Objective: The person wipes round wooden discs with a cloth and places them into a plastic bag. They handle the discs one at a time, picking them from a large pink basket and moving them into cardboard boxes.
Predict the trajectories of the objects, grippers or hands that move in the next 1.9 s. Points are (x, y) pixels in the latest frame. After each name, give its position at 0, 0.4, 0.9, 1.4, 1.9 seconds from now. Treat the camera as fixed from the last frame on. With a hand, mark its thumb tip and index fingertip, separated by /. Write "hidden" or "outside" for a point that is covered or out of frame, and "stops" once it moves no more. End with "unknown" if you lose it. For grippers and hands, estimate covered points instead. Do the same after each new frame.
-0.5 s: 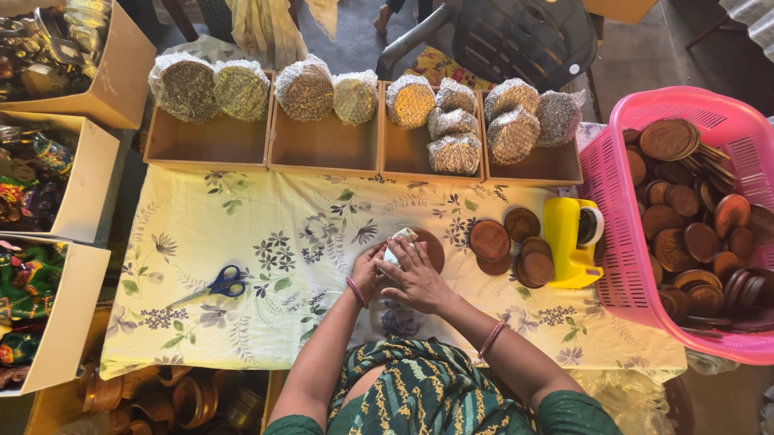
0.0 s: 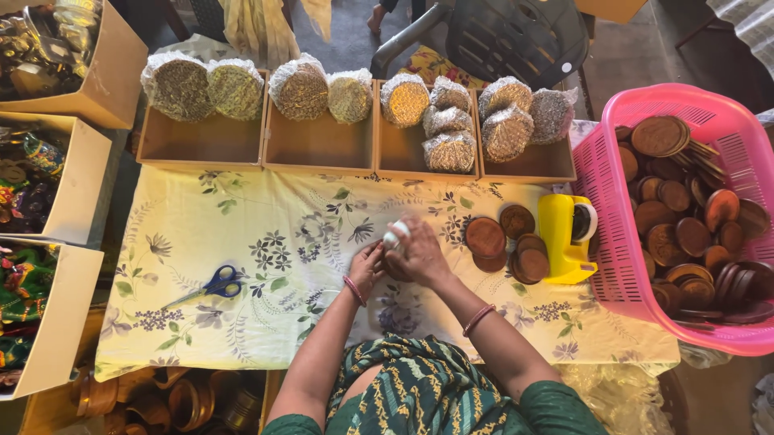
white wiping cloth: (397, 234) (393, 259) (397, 239) (423, 248) (401, 266)
right hand: (386, 253)/(391, 224) (386, 298)/(386, 279) (387, 256)/(394, 227) (417, 266)/(417, 246) (395, 294)/(391, 275)

